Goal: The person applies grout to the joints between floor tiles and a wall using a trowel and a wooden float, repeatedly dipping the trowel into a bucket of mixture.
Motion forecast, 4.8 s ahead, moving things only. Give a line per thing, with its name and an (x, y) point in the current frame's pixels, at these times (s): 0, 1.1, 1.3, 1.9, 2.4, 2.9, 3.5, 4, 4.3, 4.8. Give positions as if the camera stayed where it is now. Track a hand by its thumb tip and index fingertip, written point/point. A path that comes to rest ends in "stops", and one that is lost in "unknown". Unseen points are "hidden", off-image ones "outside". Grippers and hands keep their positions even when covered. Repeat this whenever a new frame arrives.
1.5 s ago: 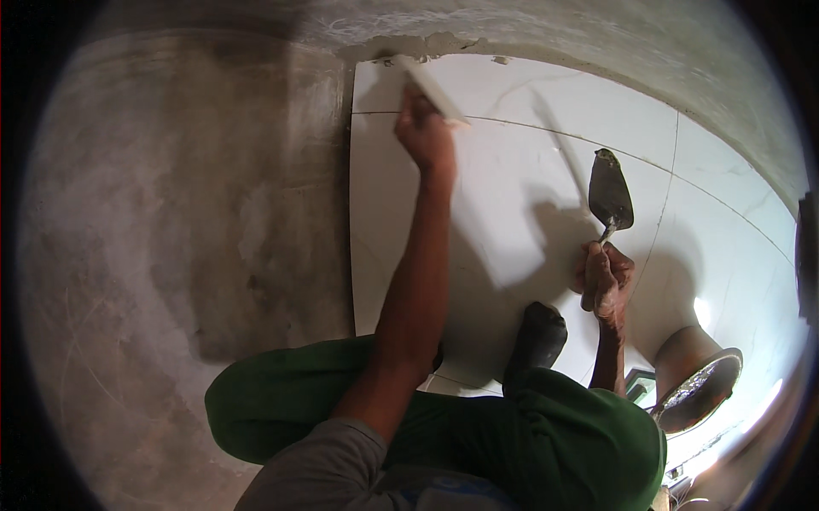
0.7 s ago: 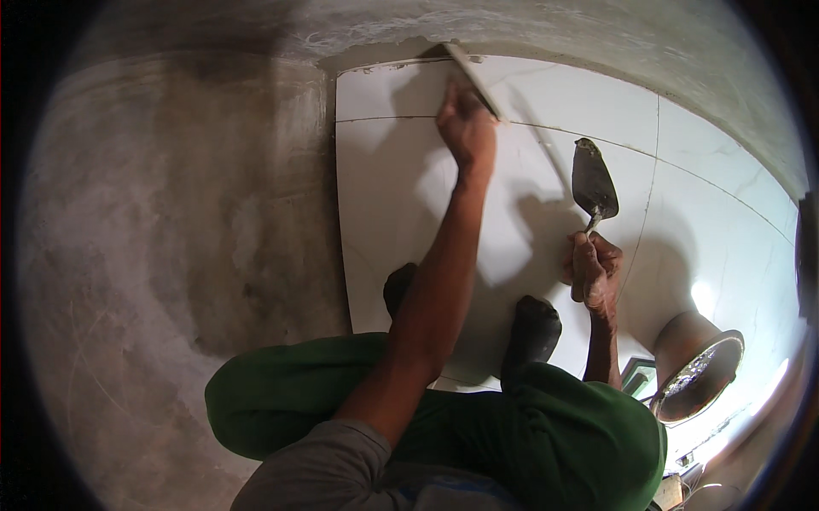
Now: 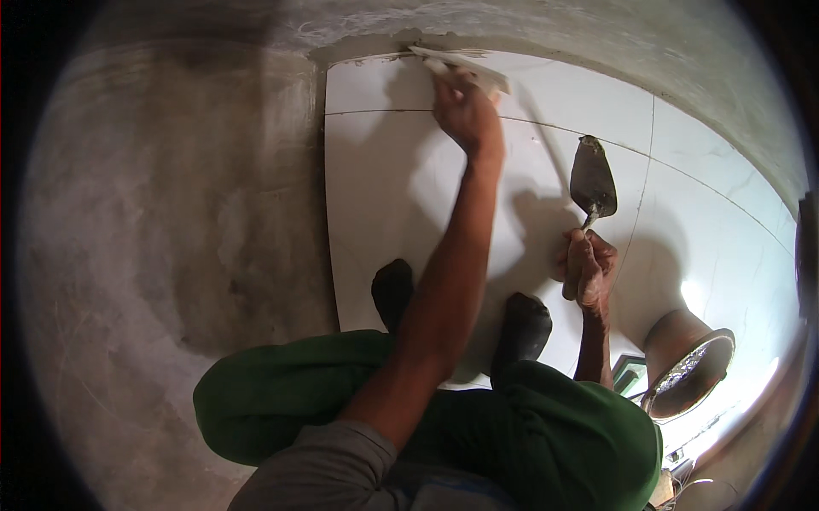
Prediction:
wooden hand float: (461, 68) (331, 69) (371, 65) (446, 67) (509, 71) (432, 66) (354, 79) (302, 66) (318, 59) (388, 47)
left hand: (464, 71)/(459, 61) (327, 70)/(330, 63) (369, 66)/(370, 59) (440, 72)/(441, 62) (502, 67)/(496, 63) (430, 70)/(434, 72) (358, 84)/(357, 82) (309, 72)/(294, 66) (323, 70)/(306, 64) (395, 61)/(379, 55)

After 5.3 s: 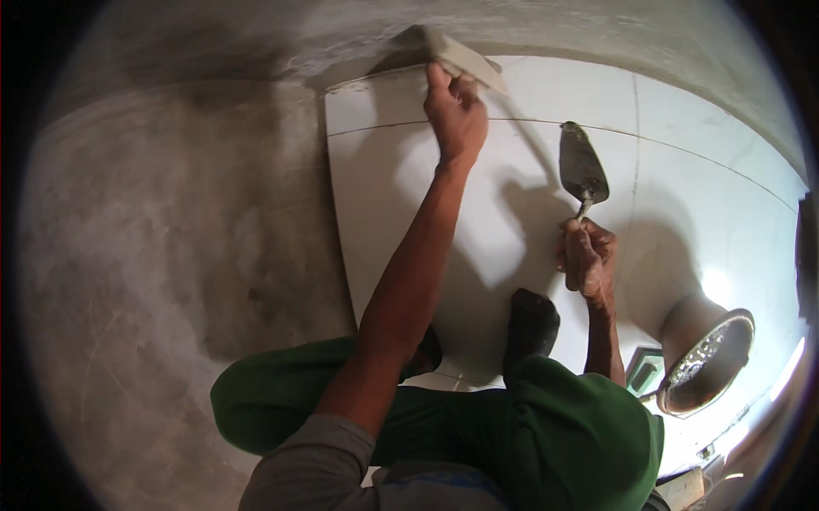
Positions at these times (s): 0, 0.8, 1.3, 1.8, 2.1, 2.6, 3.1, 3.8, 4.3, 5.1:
wooden hand float: (465, 60) (440, 123) (468, 138) (503, 188) (458, 195) (450, 193) (448, 193) (449, 189) (448, 192) (485, 164)
pointed metal trowel: (582, 170) (561, 204) (562, 201) (548, 139) (485, 72) (476, 57) (459, 48) (483, 59) (426, 53) (751, 345)
left hand: (470, 78)/(459, 63) (451, 142)/(443, 102) (467, 150)/(476, 123) (489, 202)/(509, 179) (451, 198)/(464, 183) (444, 198)/(457, 178) (437, 197)/(451, 179) (439, 196)/(452, 176) (437, 199)/(449, 178) (464, 162)/(483, 151)
right hand: (571, 222)/(560, 233) (575, 246)/(575, 240) (596, 239)/(592, 236) (578, 184)/(580, 181) (534, 118)/(536, 113) (534, 84)/(544, 89) (522, 87)/(534, 86) (537, 89)/(543, 88) (485, 77)/(491, 75) (739, 406)/(741, 397)

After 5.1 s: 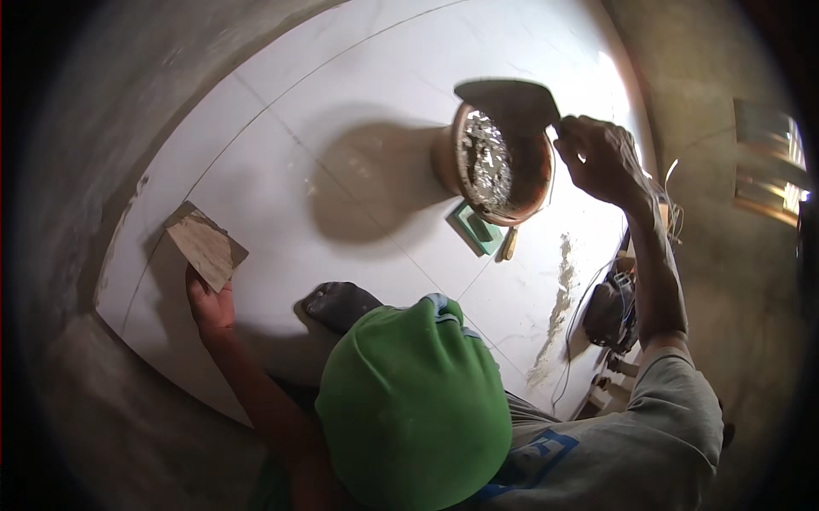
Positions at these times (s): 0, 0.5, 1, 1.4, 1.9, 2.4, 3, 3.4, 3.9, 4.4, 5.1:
wooden hand float: (206, 247) (224, 212) (234, 214) (227, 218) (191, 287) stops
pointed metal trowel: (513, 102) (479, 160) (501, 156) (408, 90) (169, 147) (161, 153) (172, 125) (188, 106) (223, 77) (257, 42) (185, 107)
left hand: (191, 262)/(199, 239) (206, 227)/(217, 200) (216, 224)/(226, 201) (207, 232)/(214, 210) (188, 300)/(188, 273) (184, 302)/(185, 273) (181, 304)/(186, 276) stops
right hand: (569, 142)/(561, 135) (524, 182)/(519, 175) (519, 197)/(518, 197) (440, 128)/(437, 116) (207, 144)/(217, 133) (202, 145)/(215, 133) (219, 114)/(232, 106) (236, 100)/(252, 88) (272, 65)/(289, 58) (299, 33)/(316, 31) (231, 91)/(241, 84)

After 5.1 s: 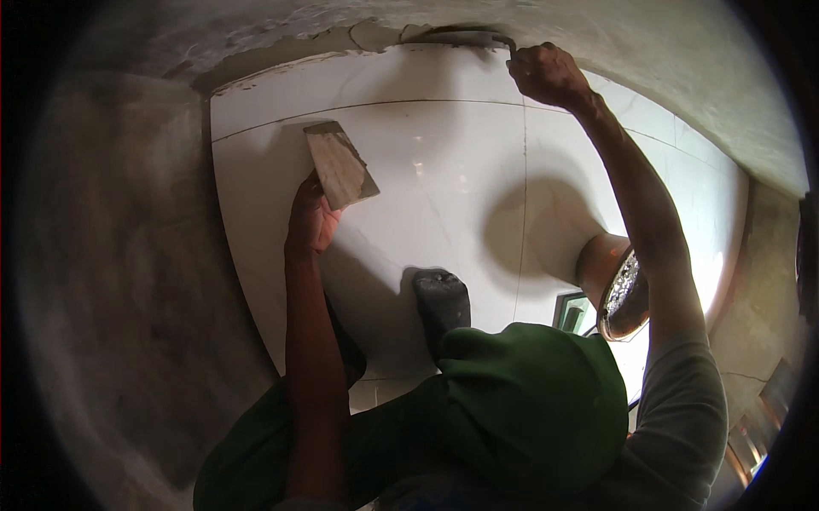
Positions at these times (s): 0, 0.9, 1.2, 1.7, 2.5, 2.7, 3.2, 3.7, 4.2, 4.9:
wooden hand float: (340, 165) (351, 160) (314, 116) (258, 59) (382, 44) (262, 61) (274, 57) (400, 37) (303, 44) (329, 49)
pointed metal trowel: (470, 37) (392, 34) (508, 43) (545, 159) (548, 151) (556, 156) (566, 161) (570, 172) (569, 172) (564, 167)
left hand: (322, 170)/(333, 152) (336, 170)/(345, 146) (314, 129)/(311, 104) (265, 68)/(250, 67) (384, 55)/(374, 49) (276, 68)/(269, 66) (288, 63)/(279, 58) (405, 52)/(399, 49) (310, 50)/(300, 49) (329, 59)/(320, 49)
right hand: (516, 67)/(526, 70) (440, 47)/(450, 54) (523, 96)/(528, 117) (532, 195)/(521, 218) (537, 192)/(523, 202) (541, 194)/(531, 214) (551, 198)/(539, 219) (552, 207)/(538, 221) stops

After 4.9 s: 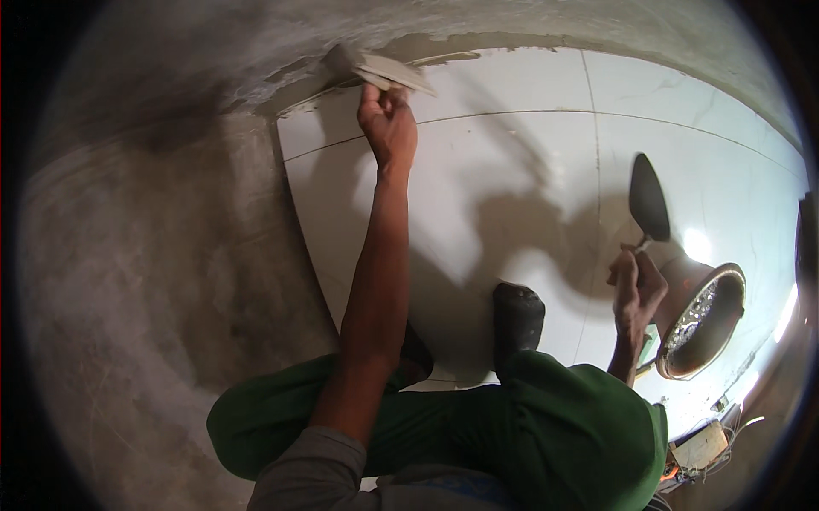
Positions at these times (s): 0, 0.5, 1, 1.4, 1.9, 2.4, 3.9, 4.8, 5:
wooden hand float: (388, 72) (416, 135) (379, 182) (369, 197) (373, 195) (330, 110) (398, 62) (651, 83) (635, 134)
pointed metal trowel: (649, 203) (530, 187) (427, 100) (422, 53) (392, 62) (604, 137) (639, 207) (660, 235) (679, 252)
left hand: (390, 84)/(378, 73) (436, 157)/(426, 120) (396, 199)/(387, 169) (384, 213)/(375, 187) (386, 208)/(377, 181) (339, 117)/(333, 108) (409, 75)/(397, 73) (637, 100)/(636, 86) (630, 161)/(637, 138)
right hand: (631, 250)/(617, 258) (561, 230)/(562, 232) (481, 133)/(484, 128) (490, 86)/(486, 86) (455, 84)/(457, 83) (607, 199)/(607, 205) (627, 253)/(618, 253) (641, 281)/(633, 277) (653, 303)/(644, 293)

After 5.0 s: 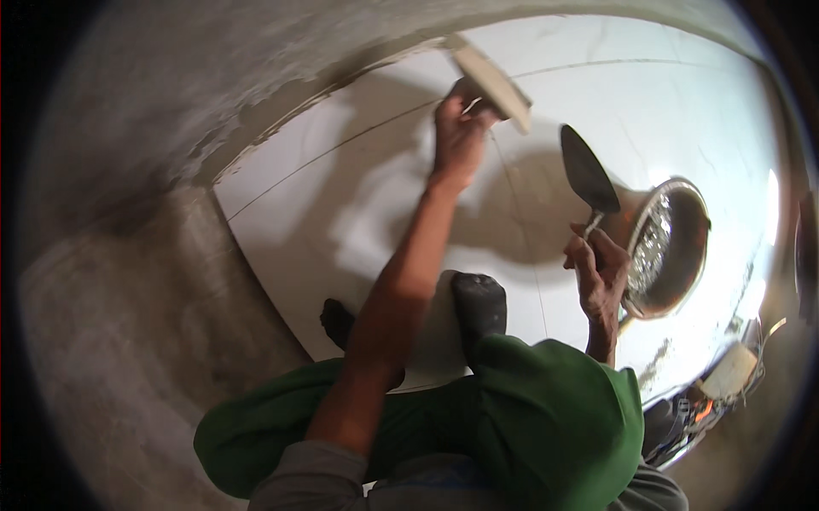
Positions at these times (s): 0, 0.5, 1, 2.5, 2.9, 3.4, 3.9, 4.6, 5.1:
wooden hand float: (489, 82) (436, 128) (449, 185) (412, 184) (413, 181) (392, 187) (466, 142) (408, 161) (400, 171)
pointed metal trowel: (590, 175) (528, 191) (465, 121) (469, 29) (443, 30) (525, 38) (685, 240) (685, 240) (510, 47)
left hand: (493, 109)/(494, 84) (423, 168)/(450, 122) (420, 214)/(450, 182) (406, 201)/(419, 181) (408, 201)/(418, 178) (378, 202)/(391, 189) (446, 159)/(466, 145) (395, 174)/(404, 158) (384, 194)/(398, 165)
right hand: (578, 237)/(571, 231) (552, 242)/(556, 246) (503, 167)/(508, 167) (524, 39)/(526, 32) (495, 35)/(498, 31) (578, 90)/(588, 90) (689, 290)/(688, 296) (678, 286)/(679, 282) (565, 74)/(573, 76)

